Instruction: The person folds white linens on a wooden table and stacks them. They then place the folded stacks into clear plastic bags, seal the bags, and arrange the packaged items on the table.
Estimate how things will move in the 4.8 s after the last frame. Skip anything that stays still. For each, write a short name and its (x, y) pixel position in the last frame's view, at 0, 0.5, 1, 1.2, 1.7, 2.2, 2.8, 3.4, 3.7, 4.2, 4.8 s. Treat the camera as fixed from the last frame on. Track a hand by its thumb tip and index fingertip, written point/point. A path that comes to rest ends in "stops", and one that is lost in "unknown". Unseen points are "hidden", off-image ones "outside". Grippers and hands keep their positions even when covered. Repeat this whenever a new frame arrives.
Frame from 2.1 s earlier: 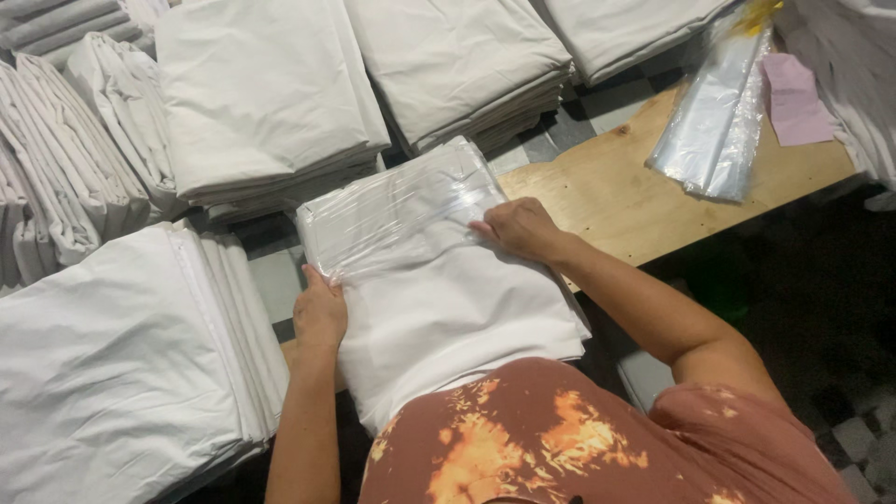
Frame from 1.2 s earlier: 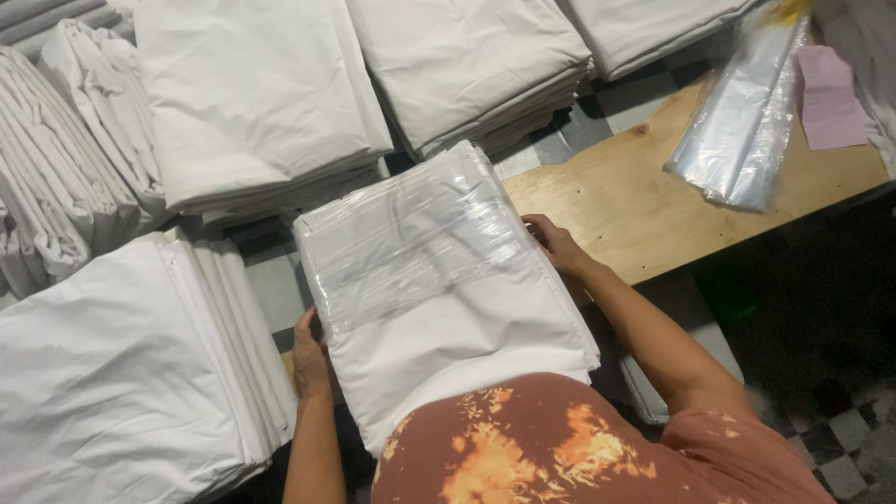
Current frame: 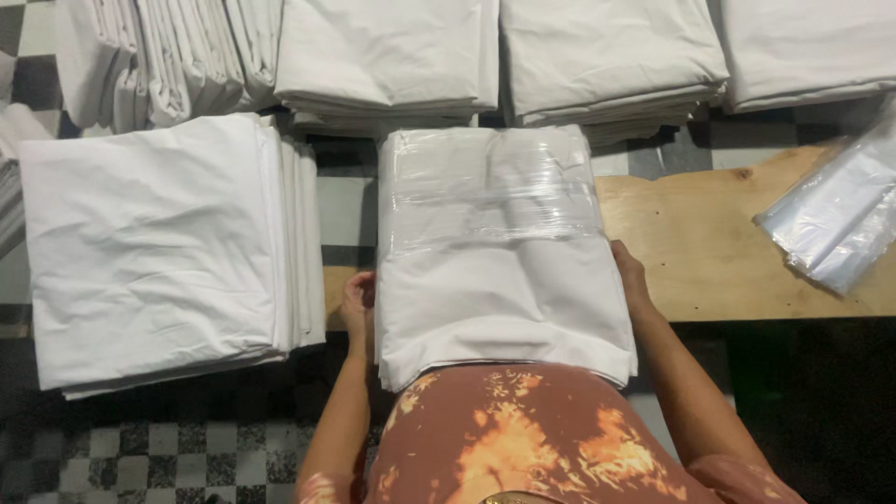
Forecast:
stack of folded white linens: (497, 252) (499, 257) (499, 257) (499, 257) (498, 246) (505, 262) (502, 258) (496, 268) (511, 290) (469, 255) (467, 236)
clear plastic bag: (490, 189) (486, 199) (494, 228) (499, 218) (496, 222) (501, 233) (498, 217) (489, 214) (510, 245) (466, 215) (484, 191)
left hand: (372, 284)/(369, 274) (410, 296)/(388, 290) (382, 307)/(381, 313) (383, 212)/(383, 208) (411, 297)/(411, 280) (410, 358)/(413, 336) (399, 329)/(421, 308) (395, 361)/(411, 351) (421, 385)/(429, 370) (401, 362)/(399, 356) (412, 275)/(369, 239)
right hand: (599, 261)/(593, 257) (556, 239)/(559, 234) (601, 283)/(608, 288) (614, 175)/(605, 176) (602, 257)/(588, 255) (619, 303)/(612, 275) (594, 302)/(592, 279) (604, 320)/(595, 304) (613, 344)/(607, 329) (591, 304)/(592, 289) (560, 241)/(592, 192)

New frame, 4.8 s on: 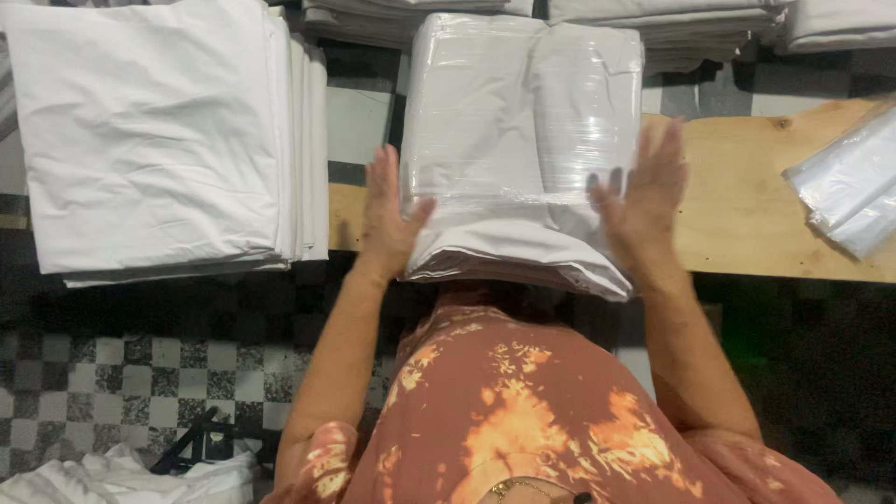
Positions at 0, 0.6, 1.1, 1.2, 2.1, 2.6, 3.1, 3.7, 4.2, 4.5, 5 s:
stack of folded white linens: (521, 151) (521, 151) (512, 180) (512, 177) (517, 162) (525, 133) (512, 178) (511, 178) (512, 189) (515, 162) (514, 162)
clear plastic bag: (522, 119) (504, 161) (513, 184) (513, 181) (514, 165) (529, 150) (513, 184) (517, 210) (515, 204) (519, 196) (520, 195)
left hand: (432, 202)/(389, 157) (427, 284)/(427, 279) (421, 305)/(386, 250) (416, 278)/(395, 249) (517, 266)/(535, 265) (554, 234)/(566, 229) (423, 266)/(416, 248) (437, 362)/(379, 305) (600, 335)/(629, 302) (593, 380)/(626, 360) (595, 453)/(647, 360)
right hand: (595, 184)/(640, 135) (579, 278)/(579, 275) (622, 270)/(622, 246) (624, 274)/(625, 246) (622, 246)/(611, 240) (678, 306)/(663, 295) (624, 271)/(615, 248) (656, 344)/(607, 320) (552, 315)/(568, 281) (577, 254)/(611, 224) (579, 265)/(624, 254)

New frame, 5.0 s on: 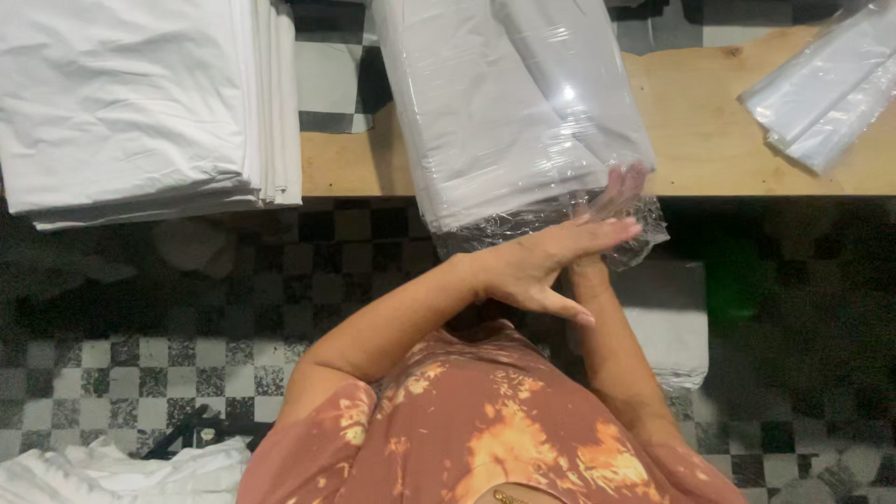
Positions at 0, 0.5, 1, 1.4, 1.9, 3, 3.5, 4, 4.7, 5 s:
stack of folded white linens: (507, 87) (547, 99) (528, 115) (520, 117) (496, 107) (537, 99) (535, 104) (510, 121) stops
clear plastic bag: (512, 105) (552, 116) (541, 127) (527, 135) (504, 123) (549, 112) (549, 115) (527, 133) stops
left hand: (585, 324)/(631, 231) (575, 220)/(598, 196) (612, 265)/(635, 208) (643, 292)/(682, 245) (610, 242)/(631, 213) (656, 201)/(686, 150) (668, 220)/(691, 174) (660, 249)/(687, 207) (635, 256)/(684, 227) (658, 253)/(691, 228)
right hand: (570, 193)/(612, 174) (583, 229)/(599, 207) (630, 248)/(633, 208) (691, 261)/(632, 228) (608, 246)/(596, 248) (655, 187)/(630, 146) (620, 215)/(633, 168) (559, 213)/(564, 169) (575, 186)/(588, 140) (595, 183)/(628, 151)

